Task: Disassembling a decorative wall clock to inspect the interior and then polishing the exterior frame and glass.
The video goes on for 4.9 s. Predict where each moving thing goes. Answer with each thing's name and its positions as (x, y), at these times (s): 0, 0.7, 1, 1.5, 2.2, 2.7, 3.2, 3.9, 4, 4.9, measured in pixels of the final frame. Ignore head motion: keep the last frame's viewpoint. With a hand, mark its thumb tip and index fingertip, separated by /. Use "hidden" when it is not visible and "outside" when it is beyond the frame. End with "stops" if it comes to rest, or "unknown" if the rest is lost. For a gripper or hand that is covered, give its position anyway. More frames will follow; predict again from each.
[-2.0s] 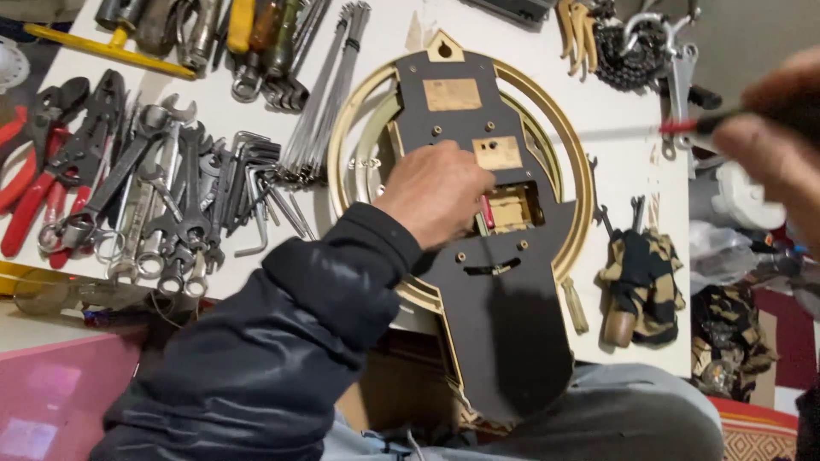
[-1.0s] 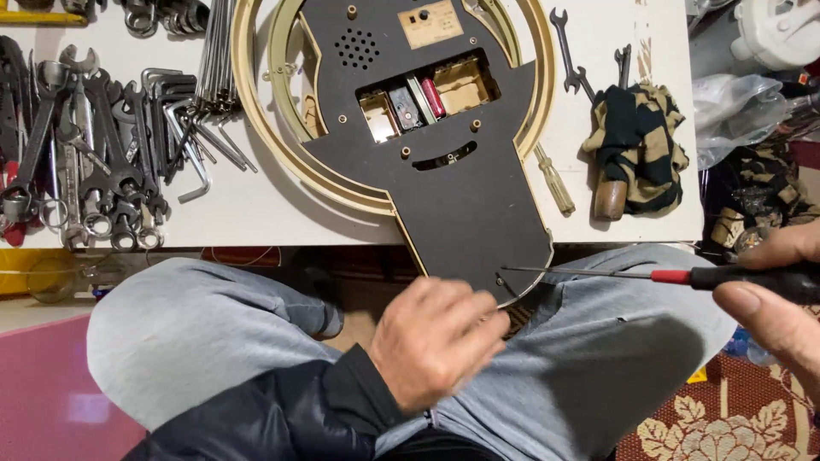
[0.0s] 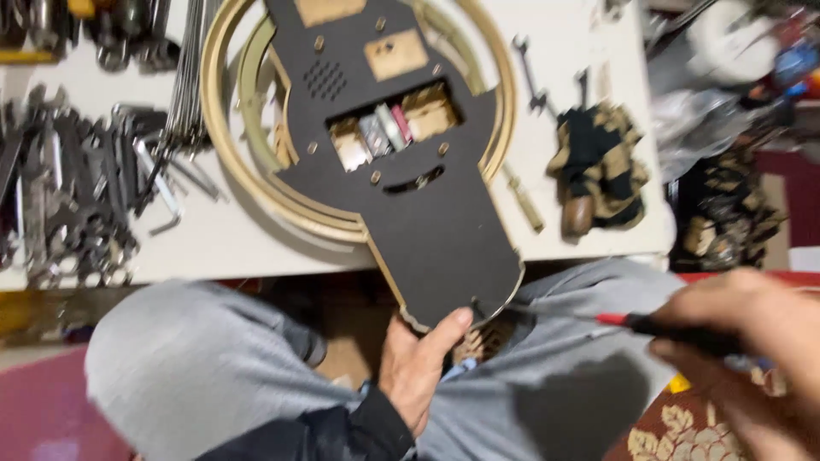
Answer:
red and black screwdriver: (612, 319) (587, 331) (576, 324) (576, 318) (598, 309) (597, 314) (652, 294) (629, 297) (611, 301) (578, 125)
left hand: (460, 321)/(454, 298) (468, 325)/(461, 306) (473, 319)/(466, 298) (470, 319)/(463, 306) (470, 322)/(463, 313) (471, 321)/(459, 309) (452, 316)/(447, 299) (459, 316)/(452, 300) (460, 317)/(448, 299) (458, 318)/(433, 307)
right hand: (656, 358)/(663, 323) (595, 339)/(603, 320) (581, 350)/(594, 333) (574, 334)/(600, 312) (612, 326)/(620, 278) (620, 340)/(624, 302) (665, 319)/(675, 309) (650, 315)/(653, 293) (636, 322)/(639, 298) (602, 149)/(600, 127)

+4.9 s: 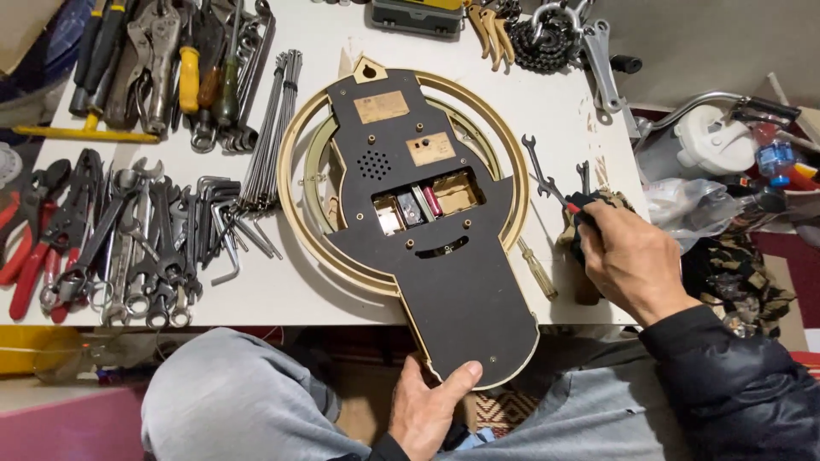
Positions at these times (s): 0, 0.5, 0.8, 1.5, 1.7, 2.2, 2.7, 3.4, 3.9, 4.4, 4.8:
gold castle-shaped wall clock: (423, 211) (426, 209) (428, 207) (436, 205) (440, 207) (450, 205) (452, 198) (491, 162) (560, 133) (520, 95) (497, 88)
red and black screwdriver: (571, 207) (546, 226) (546, 230) (546, 230) (546, 230) (546, 230) (546, 230) hidden hidden hidden hidden
left hand: (471, 373)/(448, 364) (337, 261)/(303, 263) (303, 215)/(320, 225) (303, 201)/(314, 210) (304, 190)/(313, 192) (338, 162)/(338, 161) (355, 150)/(352, 152) (330, 116)/(350, 139) (283, 112)/(315, 122) (255, 90)/(340, 127) (242, 95)/(302, 112)
right hand: (591, 228)/(588, 210) (561, 250)/(573, 240) (527, 253)/(560, 206) (425, 369)/(491, 267) (426, 365)/(489, 264) (441, 350)/(471, 263) (392, 261)/(414, 210) (503, 151)/(524, 166) (714, 43)/(685, 12) (768, 41)/(711, 2) (741, 68)/(695, 55)

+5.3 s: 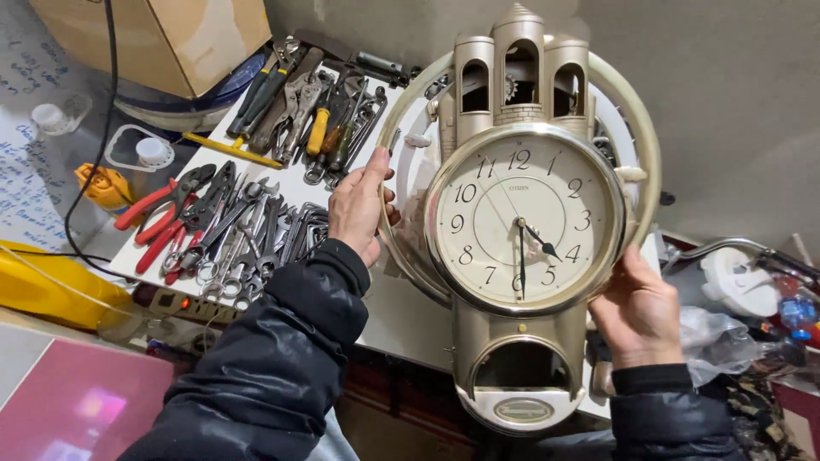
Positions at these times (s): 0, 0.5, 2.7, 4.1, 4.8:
gold castle-shaped wall clock: (519, 224) (510, 230) (538, 233) (517, 202) (516, 199)
left hand: (378, 151)/(393, 176) (382, 140)/(385, 169) (388, 147)/(397, 154) (375, 119)/(383, 145) (373, 121)/(381, 147)
right hand: (634, 247)/(618, 230) (611, 258)/(593, 239) (647, 243)/(622, 224) (630, 238)/(605, 216) (624, 241)/(601, 220)

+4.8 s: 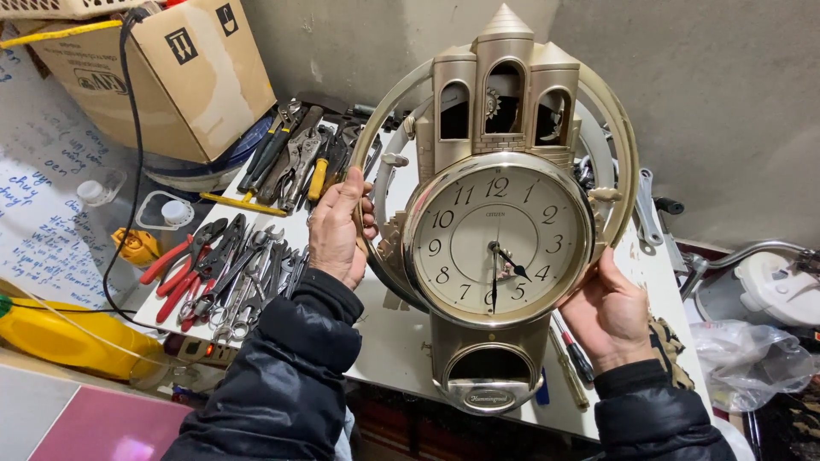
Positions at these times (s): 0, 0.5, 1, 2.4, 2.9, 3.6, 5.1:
gold castle-shaped wall clock: (496, 224) (494, 226) (495, 226) (487, 242) (478, 260) (474, 275) (476, 283)
left hand: (353, 167)/(365, 189) (353, 168)/(365, 189) (354, 167)/(365, 189) (359, 171)/(367, 194) (370, 181)/(374, 206) (367, 190)/(370, 213) (377, 225)/(386, 240)
right hand: (615, 256)/(591, 236) (614, 254)/(591, 236) (614, 255)/(591, 238) (605, 260)/(579, 246) (586, 271)/(560, 263) (575, 288)/(548, 285) (560, 301)/(543, 307)

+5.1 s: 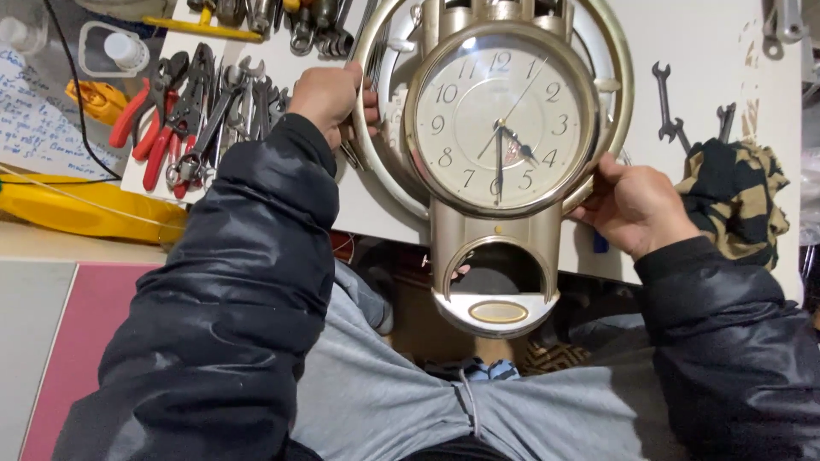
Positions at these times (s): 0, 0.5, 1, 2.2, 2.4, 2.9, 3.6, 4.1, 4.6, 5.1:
gold castle-shaped wall clock: (497, 138) (507, 132) (514, 139) (510, 165) (511, 163) (511, 162) (520, 149) (518, 154) (514, 143) (515, 141)
black and tan striped cloth: (735, 202) (735, 202) (735, 202) (735, 202) (735, 202) (705, 209) (750, 189) (802, 163) (548, 255) (550, 263)
left hand: (354, 64)/(371, 87) (362, 66)/(377, 86) (373, 70)/(382, 91) (388, 116)/(371, 127) (388, 116)/(372, 127) (383, 113)/(374, 124) (453, 155)/(433, 168) (492, 294)/(464, 289) (500, 313)/(496, 283) (497, 306)/(491, 283)
right hand: (610, 155)/(585, 164) (619, 144)/(592, 155) (612, 149)/(598, 166) (623, 166)/(623, 164) (627, 164)/(628, 160) (703, 143)/(720, 133) (784, 161)/(787, 143) outside (522, 304)/(531, 255) (550, 290)/(546, 274)

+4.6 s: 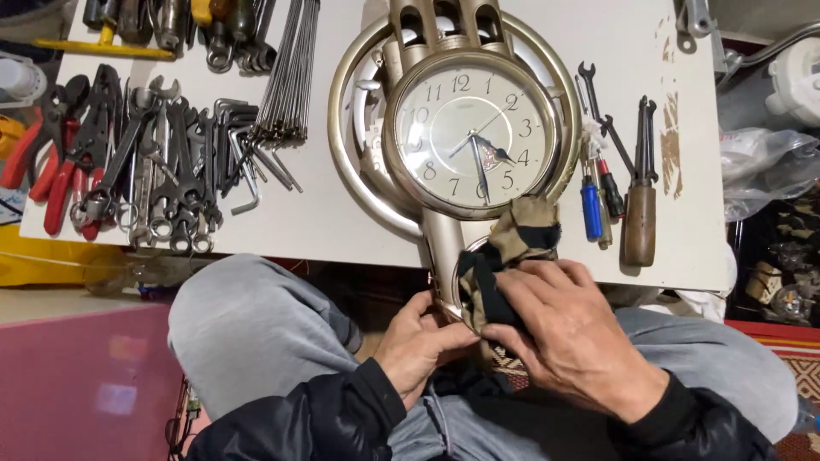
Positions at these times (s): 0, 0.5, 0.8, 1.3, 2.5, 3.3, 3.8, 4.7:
black and tan striped cloth: (510, 262) (509, 268) (504, 271) (507, 272) (535, 275) (527, 286) (550, 327) (566, 279)
left hand: (466, 335)/(460, 300) (463, 329)/(454, 300) (458, 333)/(455, 303) (456, 325)/(454, 300) (472, 327)/(467, 300) (469, 319)/(469, 295) stops
right hand: (488, 332)/(494, 278) (515, 309)/(510, 293) (461, 287)/(471, 286) (483, 310)/(475, 296) (555, 316)/(552, 293) (523, 336)/(526, 304) (532, 352)/(549, 327) (570, 268)/(567, 250)

